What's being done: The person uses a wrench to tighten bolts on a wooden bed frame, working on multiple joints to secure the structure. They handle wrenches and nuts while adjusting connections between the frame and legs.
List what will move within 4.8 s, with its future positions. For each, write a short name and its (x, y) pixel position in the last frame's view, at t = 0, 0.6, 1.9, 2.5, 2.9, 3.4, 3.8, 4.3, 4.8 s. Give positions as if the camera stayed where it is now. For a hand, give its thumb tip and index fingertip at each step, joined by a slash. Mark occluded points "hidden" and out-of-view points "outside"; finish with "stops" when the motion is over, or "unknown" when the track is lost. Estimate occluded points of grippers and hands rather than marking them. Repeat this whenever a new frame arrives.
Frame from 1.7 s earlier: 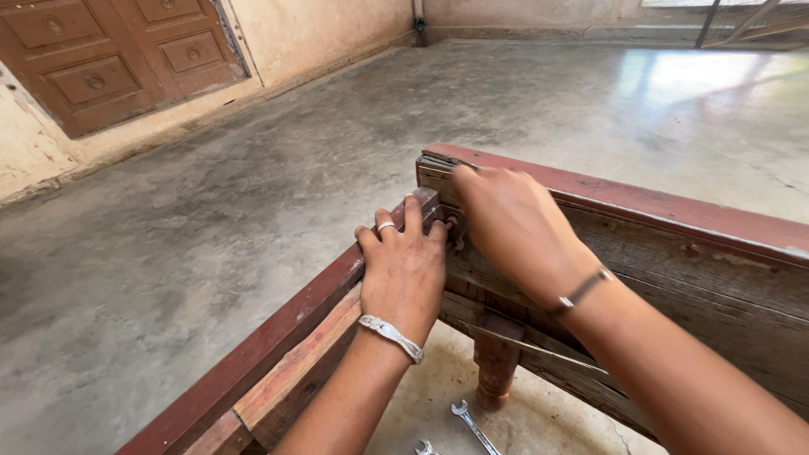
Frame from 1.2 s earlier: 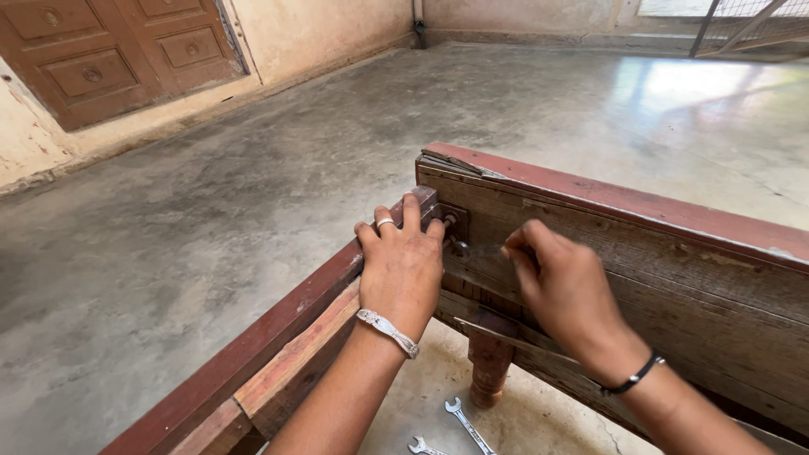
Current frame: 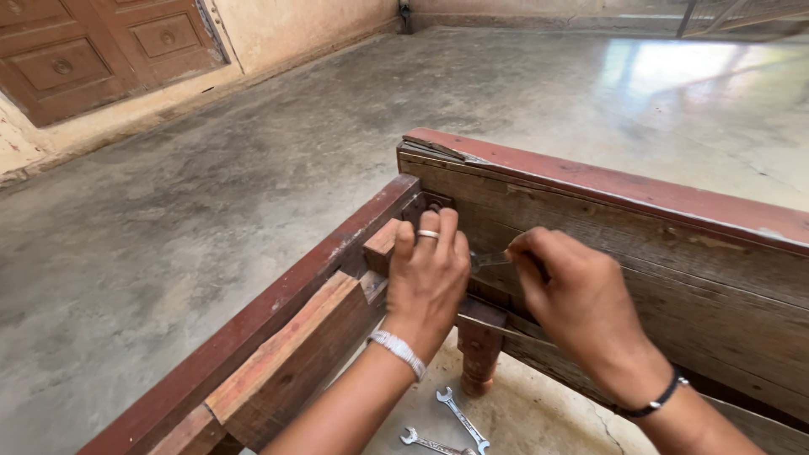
long steel wrench: (498, 259) (503, 272) (507, 274) (499, 266) (495, 267) (493, 269) (447, 278) hidden hidden
left hand: (437, 252)/(442, 237) (438, 235)/(431, 222) (440, 223)/(443, 220) (442, 238)/(445, 223) (440, 234)/(445, 223) (452, 255)/(437, 177) (429, 241)/(428, 194) (427, 259)/(415, 242) (434, 227)/(431, 190)
right hand: (512, 256)/(517, 250) (511, 271)/(520, 264) (515, 270)/(520, 261) (507, 263)/(512, 253) (504, 262)/(509, 253) (498, 257)/(499, 247) (452, 259)/(456, 248) (450, 268)/(447, 235) (461, 248)/(462, 233)

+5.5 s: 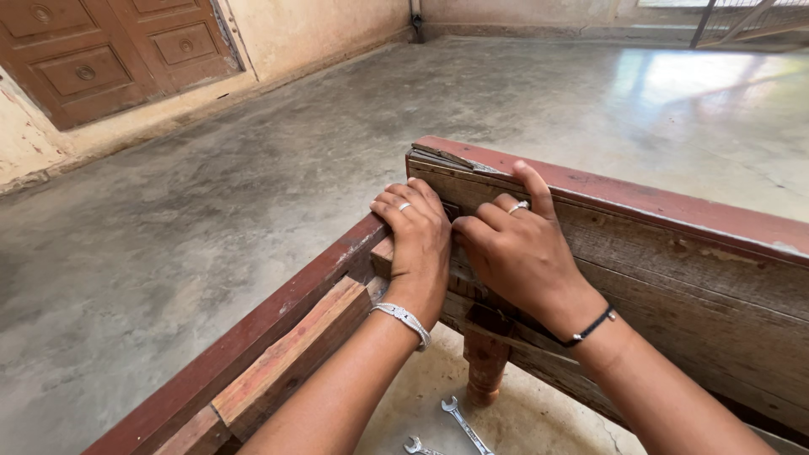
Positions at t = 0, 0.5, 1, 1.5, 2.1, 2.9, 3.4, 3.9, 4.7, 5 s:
left hand: (419, 217)/(402, 177) (421, 218)/(408, 174) (415, 219)/(407, 177) (447, 236)/(404, 185) (418, 222)/(404, 179) (445, 220)/(406, 181) (449, 236)/(408, 185) (450, 243)/(409, 184) (448, 229)/(408, 185) (445, 213)/(409, 184)

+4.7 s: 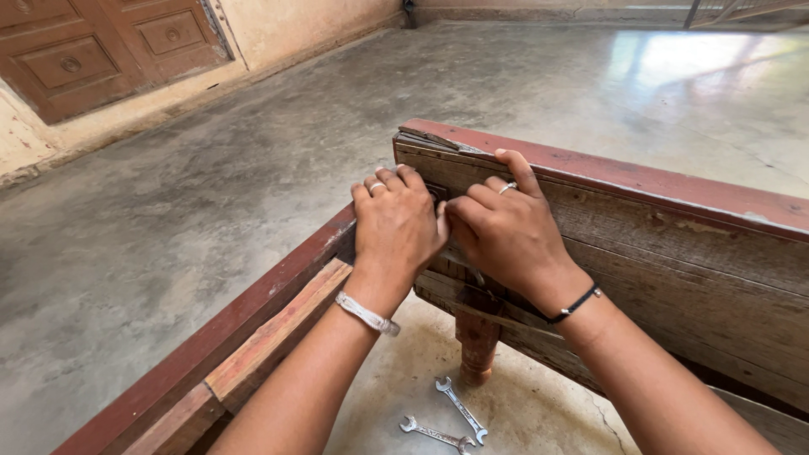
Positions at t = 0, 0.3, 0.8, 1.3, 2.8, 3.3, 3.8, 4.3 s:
left hand: (437, 210)/(396, 167) (433, 194)/(397, 166) (427, 214)/(397, 166) (429, 231)/(399, 164) (414, 207)/(396, 163) (409, 210)/(397, 162) (426, 223)/(422, 201) (424, 232)/(415, 216)

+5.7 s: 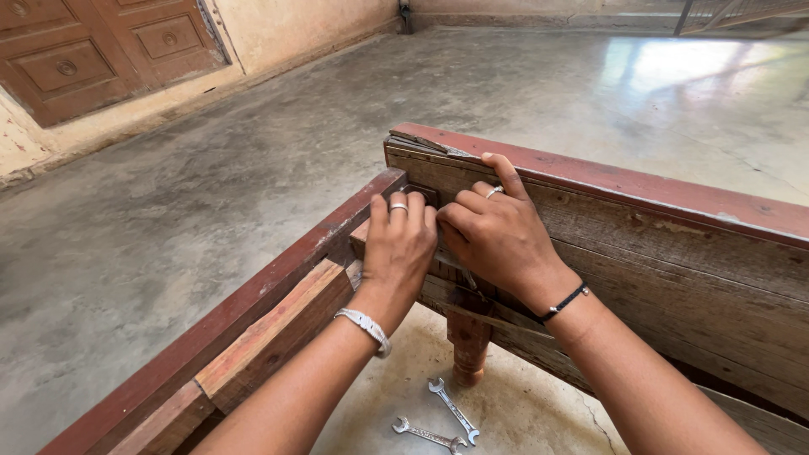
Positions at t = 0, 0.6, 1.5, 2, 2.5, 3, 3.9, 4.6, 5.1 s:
long steel wrench: (464, 270) (464, 271) (466, 272) (465, 272) (464, 285) (432, 314) (396, 336) (423, 332) hidden
left hand: (419, 224)/(413, 217) (418, 231)/(413, 227) (411, 227)/(416, 217) (419, 200)/(419, 206) (437, 275)/(438, 264) (397, 353)/(396, 343) (396, 353)/(401, 363) (413, 331)/(427, 339) (378, 375)/(370, 362)
right hand: (450, 221)/(451, 226) (450, 222)/(449, 224) (451, 223)/(453, 226) (452, 222)/(461, 229) (469, 266)/(456, 239) (436, 317)/(430, 296) (416, 381)/(394, 360) (424, 340)/(421, 343) (418, 290)/(420, 287)

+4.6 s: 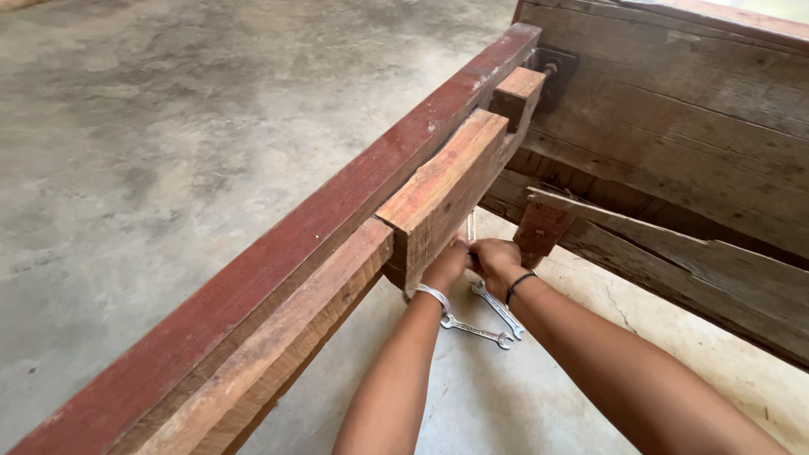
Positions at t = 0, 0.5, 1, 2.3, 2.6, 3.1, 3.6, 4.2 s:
long steel wrench: (471, 234) hidden hidden hidden (608, 156) (612, 122) (604, 99) (616, 73)
left hand: (463, 233)/(471, 243) (433, 270)/(417, 261) (426, 254)/(406, 238) (549, 264)/(528, 193) (589, 163)/(596, 97) (547, 116)/(572, 43) (533, 106)/(526, 66) (537, 90)/(524, 68)
right hand: (473, 242)/(468, 245) (448, 201)/(448, 199) (423, 225)/(421, 216) (555, 240)/(553, 217) (639, 157)/(632, 143) (636, 130)/(624, 126) (631, 119)/(625, 115) (640, 83)/(634, 85)

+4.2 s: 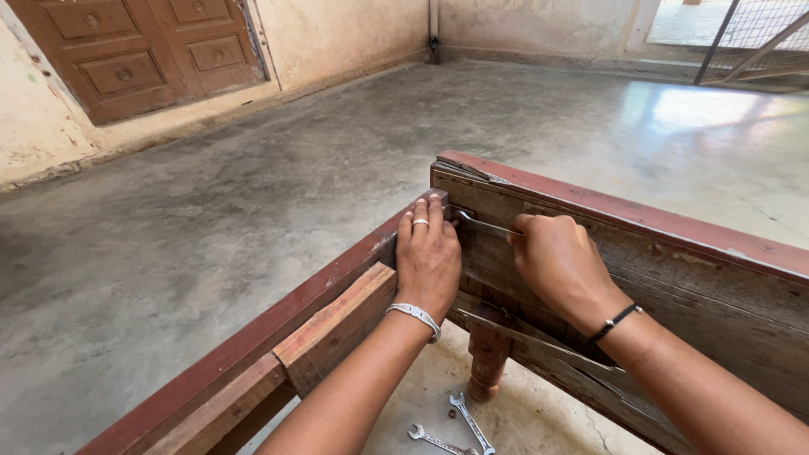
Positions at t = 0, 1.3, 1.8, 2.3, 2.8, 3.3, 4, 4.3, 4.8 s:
long steel wrench: (497, 229) (498, 228) (491, 244) (498, 234) (463, 173) (504, 218) (500, 231) (500, 230) (424, 158)
right hand: (514, 237)/(516, 236) (516, 230)/(521, 230) (508, 262)/(525, 277) (516, 238)/(536, 253) (457, 127)/(463, 124) (524, 210)/(536, 218) (519, 239)/(534, 247) (519, 233)/(538, 240) (420, 152)/(422, 143)

